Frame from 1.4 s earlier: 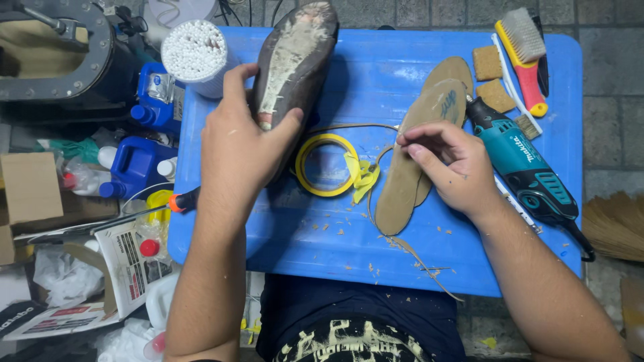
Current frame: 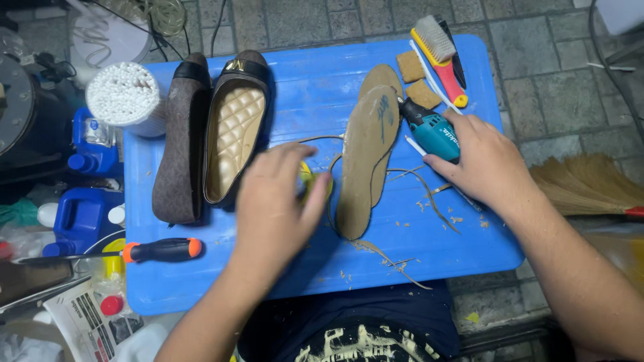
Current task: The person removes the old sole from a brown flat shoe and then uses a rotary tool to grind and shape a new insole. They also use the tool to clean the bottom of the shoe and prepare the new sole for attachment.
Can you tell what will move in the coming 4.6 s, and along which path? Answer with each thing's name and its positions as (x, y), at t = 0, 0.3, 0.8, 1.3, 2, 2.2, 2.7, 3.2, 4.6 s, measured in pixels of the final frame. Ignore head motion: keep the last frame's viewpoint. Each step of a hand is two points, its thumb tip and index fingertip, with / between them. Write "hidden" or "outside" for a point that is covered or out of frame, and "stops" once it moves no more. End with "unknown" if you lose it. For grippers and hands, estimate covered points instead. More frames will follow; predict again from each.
teal Makita rotary tool: (443, 143) (492, 150) (482, 184) (494, 180) (526, 174) (527, 177) (511, 179) (530, 173) (544, 168)
tan sole with blue markings: (365, 156) (374, 127) (367, 65) (336, 69) (347, 79) stops
yellow tape roll: (307, 179) (307, 179) (307, 179) (307, 179) (298, 156) (315, 159) (358, 165) (343, 164) (343, 167)
crumpled yellow tape scrap: hidden hidden hidden hidden hidden hidden hidden (324, 111) (245, 233)
long tan trimming strip: (334, 171) (334, 171) (334, 171) (334, 171) (396, 208) (452, 195) (432, 175) (446, 112) (419, 181)
short tan trimming strip: (425, 187) (425, 187) (425, 187) (425, 187) (425, 187) (425, 187) (425, 187) (425, 187) (459, 128)
white printed paper strip: (421, 152) (421, 152) (421, 152) (421, 152) (421, 152) (421, 152) (421, 152) (421, 152) (451, 177)
left hand: (323, 178)/(308, 149) (383, 189)/(357, 129) (356, 106)/(339, 57) (346, 142)/(336, 121) (341, 177)/(347, 154) (374, 161)/(376, 146) (369, 126)/(379, 114) (342, 145)/(356, 128) (444, 166)/(453, 158)
right hand: (427, 161)/(447, 111) (473, 164)/(488, 128) (477, 187)/(444, 164) (490, 183)/(458, 161) (560, 182)/(504, 168) (561, 182)/(504, 168) (538, 181)/(484, 168) (561, 168)/(509, 160) (578, 172)/(525, 159)

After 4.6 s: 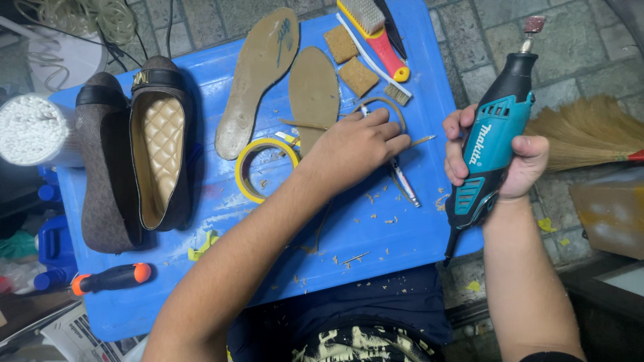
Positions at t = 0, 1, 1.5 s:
teal Makita rotary tool: (490, 143) (493, 155) (471, 146)
long tan trimming strip: (332, 186) (285, 221) (266, 205)
short tan trimming strip: (394, 111) (200, 201) (305, 229)
white printed paper strip: (394, 166) (249, 163) (317, 230)
left hand: (387, 154)/(396, 143) (281, 214)/(254, 203) (278, 254)/(275, 238)
right hand: (526, 143)/(472, 134) (526, 147)/(473, 141) (501, 142)/(454, 136)

